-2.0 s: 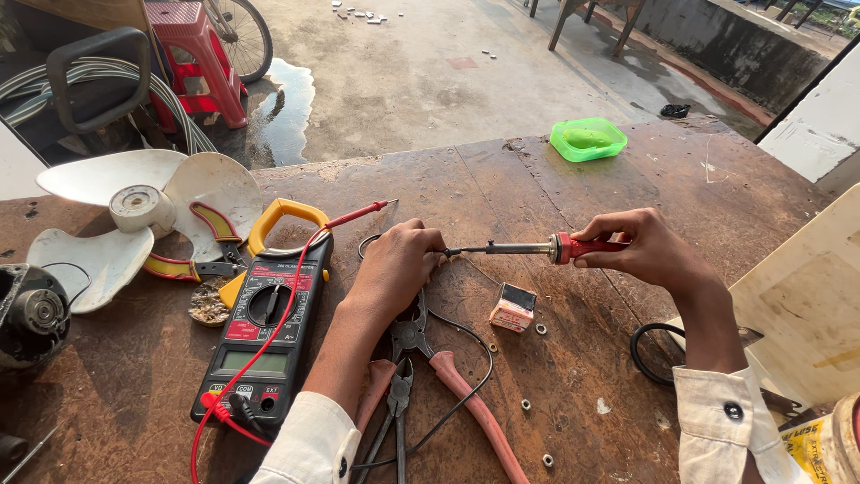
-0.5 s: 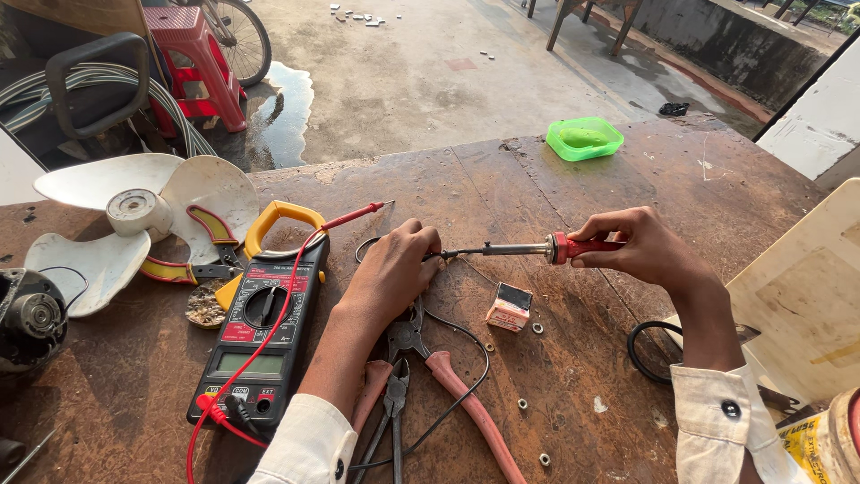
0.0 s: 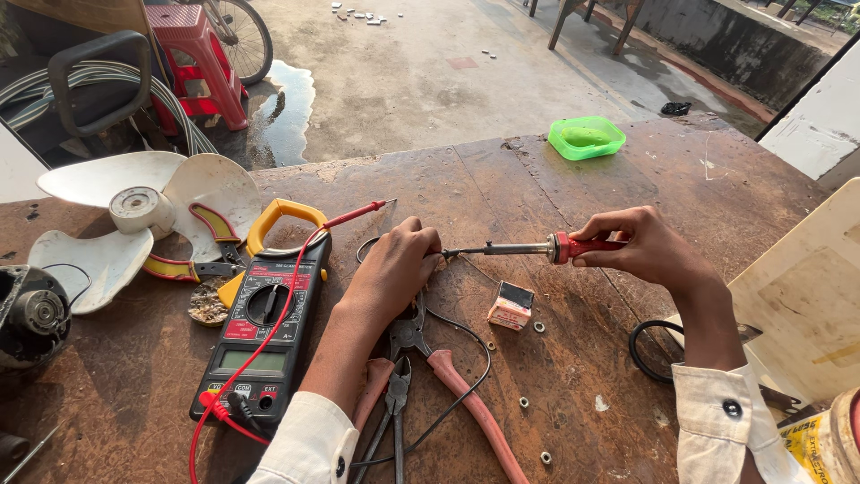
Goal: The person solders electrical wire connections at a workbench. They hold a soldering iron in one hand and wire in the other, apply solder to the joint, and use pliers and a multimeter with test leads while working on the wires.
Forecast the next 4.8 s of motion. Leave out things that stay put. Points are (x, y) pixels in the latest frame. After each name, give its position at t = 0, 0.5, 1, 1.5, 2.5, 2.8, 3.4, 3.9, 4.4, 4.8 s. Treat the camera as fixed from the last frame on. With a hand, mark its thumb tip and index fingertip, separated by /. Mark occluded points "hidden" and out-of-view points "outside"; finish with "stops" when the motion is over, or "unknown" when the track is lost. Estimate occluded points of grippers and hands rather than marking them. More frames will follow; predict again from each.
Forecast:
red-handled soldering iron: (558, 249) (557, 248) (558, 246) (557, 246) (560, 240) (555, 227) (549, 224) (502, 220) stops
black multimeter test probe: (442, 254) (442, 253) (442, 250) (442, 250) (441, 251) (441, 249) (436, 247) (421, 232) stops
left hand: (437, 258)/(435, 251) (437, 256)/(433, 252) (439, 257)/(432, 250) (439, 258)/(433, 249) (438, 258)/(431, 248) (436, 256)/(430, 248) (436, 258)/(428, 244) (422, 240)/(410, 233) stops
right hand: (580, 262)/(574, 244) (580, 260)/(574, 243) (580, 259)/(574, 241) (579, 258)/(573, 241) (582, 253)/(578, 236) (568, 241)/(570, 224) (559, 246)/(568, 223) (514, 243)/(519, 223) (513, 248)/(514, 229) (512, 248)/(514, 229)

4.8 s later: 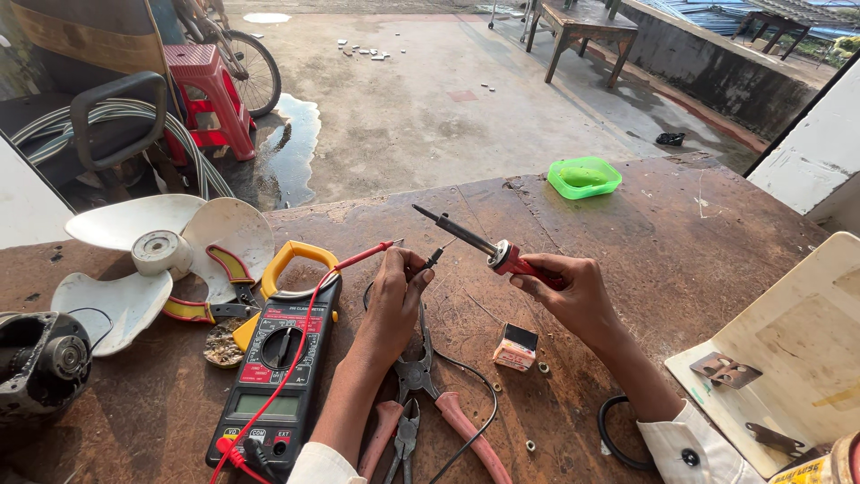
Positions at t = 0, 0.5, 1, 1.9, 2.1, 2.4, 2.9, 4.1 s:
red-handled soldering iron: (505, 257) (507, 256) (507, 256) (506, 257) (506, 256) (519, 251) (524, 256) (525, 258)
black multimeter test probe: (429, 263) (431, 263) (433, 263) (432, 263) (433, 264) (418, 254) (402, 254) (405, 255)
left hand: (427, 271)/(416, 266) (431, 270)/(419, 266) (432, 272)/(420, 268) (432, 271)/(420, 269) (432, 273)/(422, 270) (413, 267)/(406, 261) (400, 263)/(389, 257) (405, 265)/(395, 255)
right hand: (515, 283)/(516, 263) (517, 281)/(518, 262) (517, 280)/(518, 260) (516, 283)/(517, 258) (516, 283)/(517, 259) (531, 274)/(536, 251) (537, 278)/(541, 253) (537, 281)/(540, 257)

